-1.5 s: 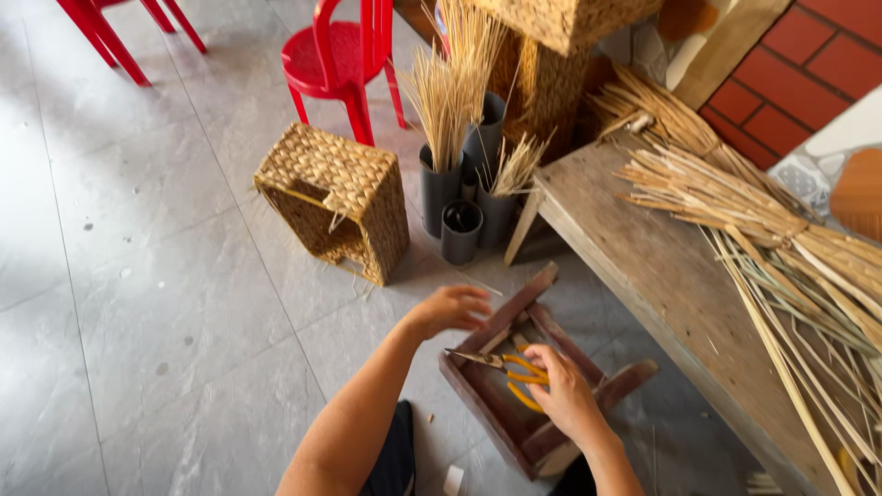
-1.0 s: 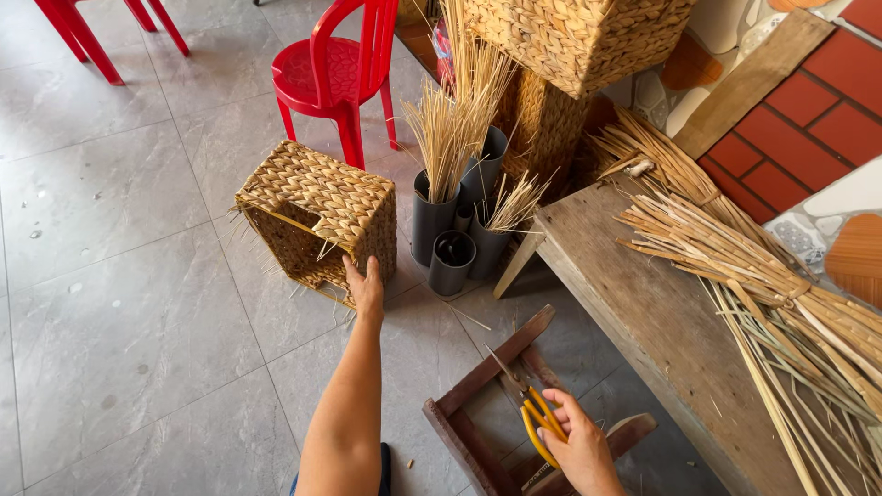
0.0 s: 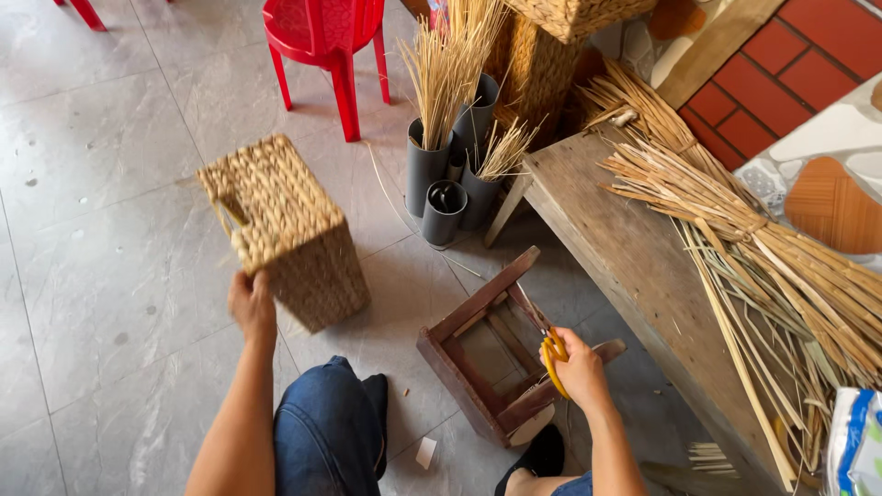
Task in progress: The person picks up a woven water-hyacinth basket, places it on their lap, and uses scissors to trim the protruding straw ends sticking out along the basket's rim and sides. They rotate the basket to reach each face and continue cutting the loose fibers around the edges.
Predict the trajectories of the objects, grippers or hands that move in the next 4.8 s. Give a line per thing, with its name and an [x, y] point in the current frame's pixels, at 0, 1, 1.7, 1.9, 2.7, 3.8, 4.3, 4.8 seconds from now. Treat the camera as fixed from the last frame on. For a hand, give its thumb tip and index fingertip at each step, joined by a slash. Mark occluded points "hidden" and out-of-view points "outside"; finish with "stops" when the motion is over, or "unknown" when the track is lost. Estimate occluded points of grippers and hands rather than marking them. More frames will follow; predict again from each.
woven water-hyacinth basket: [285, 231] [115, 270] outside outside outside outside outside outside
yellow-handled scissors: [550, 344] [569, 393] [658, 485] outside outside outside outside outside
left hand: [261, 261]/[257, 266] outside/[0, 263] [514, 342]/[482, 384] [658, 489]/outside [370, 494]/outside outside outside outside
right hand: [544, 354]/[551, 335] [552, 399]/[564, 385] outside/[597, 485] outside outside outside outside outside

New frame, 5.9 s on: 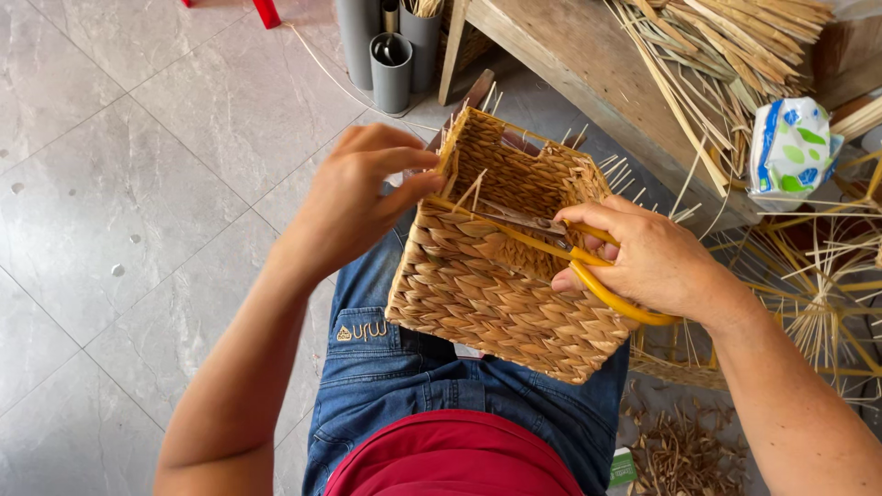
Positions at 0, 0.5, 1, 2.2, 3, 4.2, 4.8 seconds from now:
yellow-handled scissors: [579, 254] [572, 249] [556, 240] [485, 288] [473, 285] [603, 353] [644, 363]
left hand: [438, 182]/[433, 161] [495, 172]/[478, 152] [503, 186]/[488, 182] [464, 227]/[452, 217] [460, 220]/[446, 216] [457, 197]/[449, 203] [461, 212]/[453, 196]
right hand: [545, 290]/[559, 220] [543, 289]/[557, 218] [528, 273]/[548, 220] [491, 312]/[474, 262] [491, 291]/[470, 258] [596, 371]/[613, 324] [625, 372]/[664, 343]

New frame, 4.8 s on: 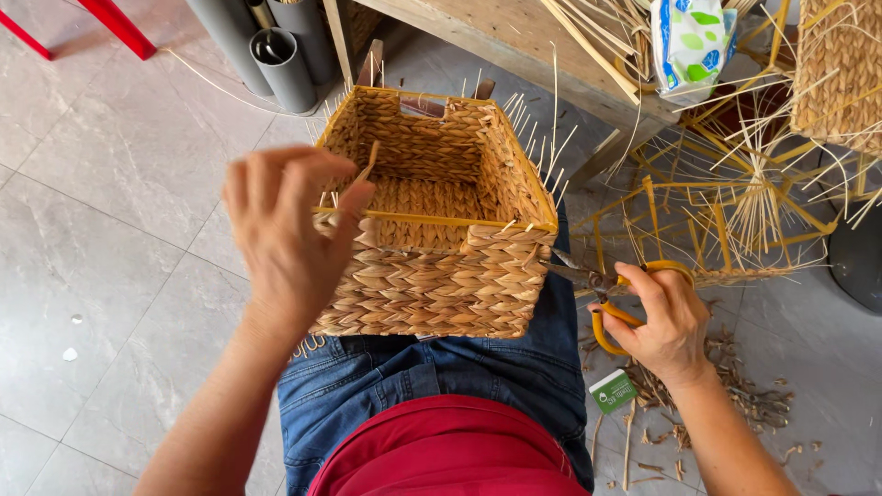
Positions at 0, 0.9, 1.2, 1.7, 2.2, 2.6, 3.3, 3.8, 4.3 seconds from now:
yellow-handled scissors: [609, 289] [599, 275] [593, 285] [547, 309] [540, 301] [535, 278] [521, 279] [577, 298] [576, 296]
left hand: [367, 193]/[350, 178] [525, 269]/[522, 263] [522, 245]/[513, 242] [502, 233]/[497, 223] [512, 242]/[489, 237] [505, 245]/[490, 233] [519, 217]/[499, 215] [512, 205]/[498, 213] [526, 233]/[504, 229]
right hand: [595, 304]/[622, 264] [596, 286]/[599, 249] [582, 297]/[595, 256] [539, 317]/[541, 284] [543, 318]/[528, 280] [528, 302]/[525, 257] [525, 294]/[527, 259] [560, 309]/[579, 271] [560, 305]/[567, 280]

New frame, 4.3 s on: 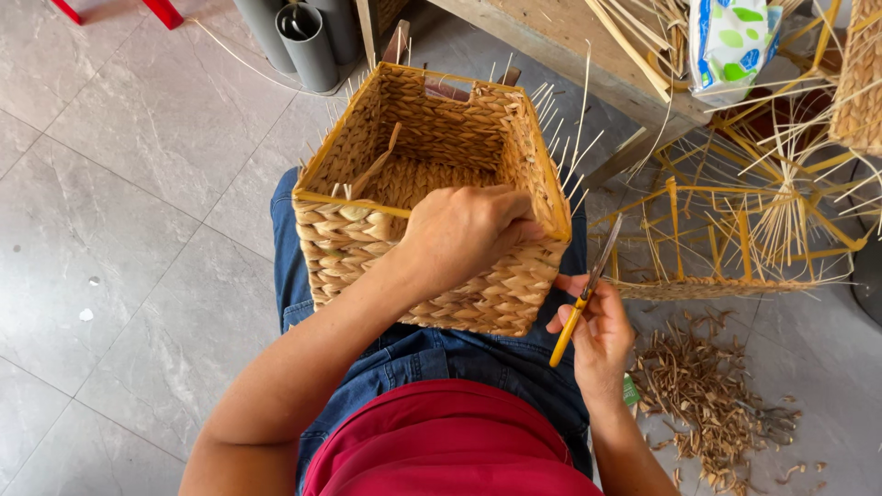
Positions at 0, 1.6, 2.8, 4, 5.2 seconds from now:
woven water-hyacinth basket: [434, 204] [182, 229] [428, 229] [457, 203] [461, 198]
yellow-handled scissors: [583, 299] [417, 208] [653, 183] [572, 227] [534, 223]
small dark wooden stool: [438, 76] [437, 148] [411, 112] stops
left hand: [540, 234]/[518, 229] outside [138, 135]/[188, 174] [386, 177]/[379, 153] [457, 312]/[462, 300]
right hand: [566, 306]/[575, 283] [407, 215]/[411, 195] [642, 178]/[631, 167] [550, 248]/[569, 195] [535, 248]/[521, 188]

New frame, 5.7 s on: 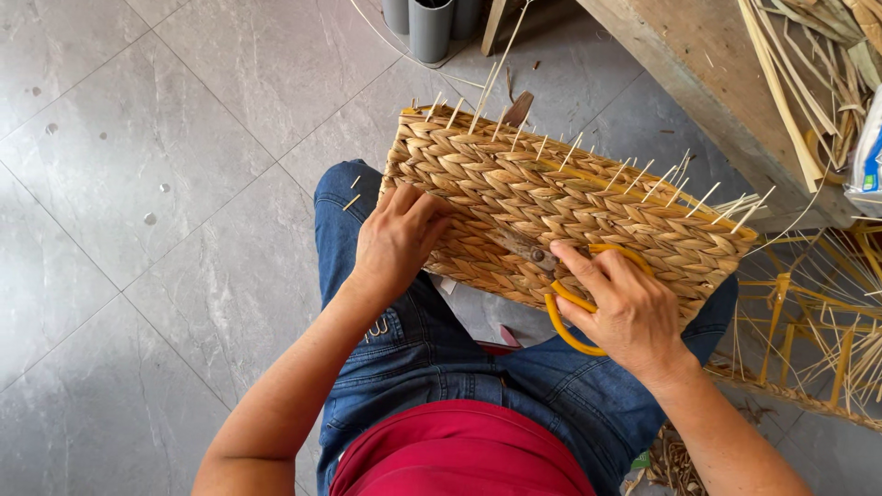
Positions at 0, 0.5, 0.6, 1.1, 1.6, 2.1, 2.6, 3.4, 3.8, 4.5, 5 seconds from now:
woven water-hyacinth basket: [558, 223] [565, 225] [565, 225] [545, 231] [506, 233] [493, 234] [500, 234] [507, 234] [508, 233] [514, 232] [517, 228]
yellow-handled scissors: [562, 276] [528, 262] [514, 256] [507, 280] [767, 336] [743, 300] [753, 306] [756, 282] [746, 292] [719, 269] [712, 267]
left hand: [446, 224]/[443, 212] [437, 214]/[429, 211] [439, 215]/[429, 212] [419, 210]/[412, 206] [519, 329]/[551, 307] [533, 346]/[565, 310] [536, 343]/[571, 311] [536, 339]/[572, 310] [540, 336]/[575, 307] [544, 341]/[581, 310] [549, 335]/[582, 307]
right hand: [559, 301]/[555, 242] [524, 282]/[512, 230] [514, 277]/[502, 226] [505, 300]/[504, 247] [725, 355]/[777, 297] [717, 320]/[744, 263] [732, 324]/[761, 278] [729, 302]/[767, 269] [711, 325]/[758, 269] [688, 294]/[728, 271] [674, 306]/[723, 251]

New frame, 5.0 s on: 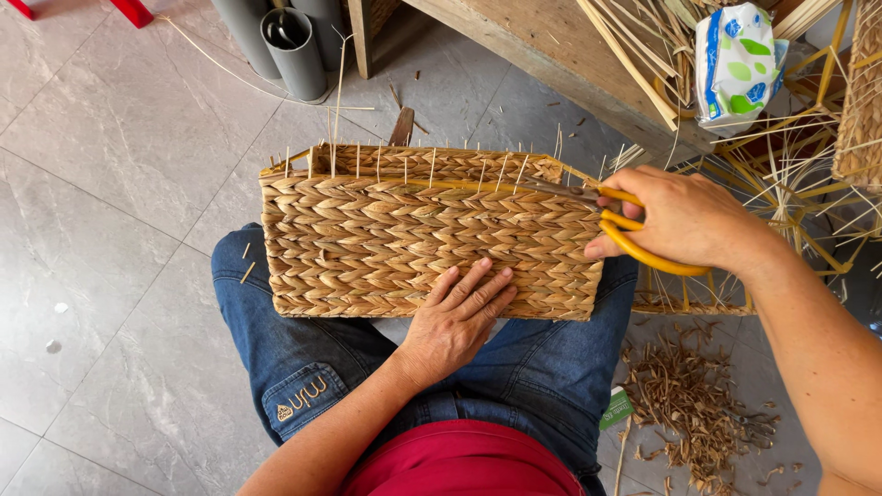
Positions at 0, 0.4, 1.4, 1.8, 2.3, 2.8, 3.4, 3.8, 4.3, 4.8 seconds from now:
woven water-hyacinth basket: [434, 231] [439, 232] [444, 231] [448, 232] [447, 232] [455, 231] stops
yellow-handled scissors: [606, 216] [584, 208] [561, 198] [570, 195] [552, 197] [521, 195] [536, 198] stops
left hand: [493, 322]/[512, 287] [496, 321]/[514, 287] [500, 319]/[520, 285] [502, 317]/[522, 285] [438, 258]/[446, 218] [450, 255]/[459, 216] stops
right hand: [584, 261]/[613, 198] [563, 253]/[593, 195] [543, 245]/[578, 189] [547, 234]/[588, 200] [532, 252]/[573, 192] [503, 239]/[548, 198] [519, 250]/[548, 185] [512, 237]/[552, 197] [522, 244]/[549, 188] [512, 234]/[557, 199]

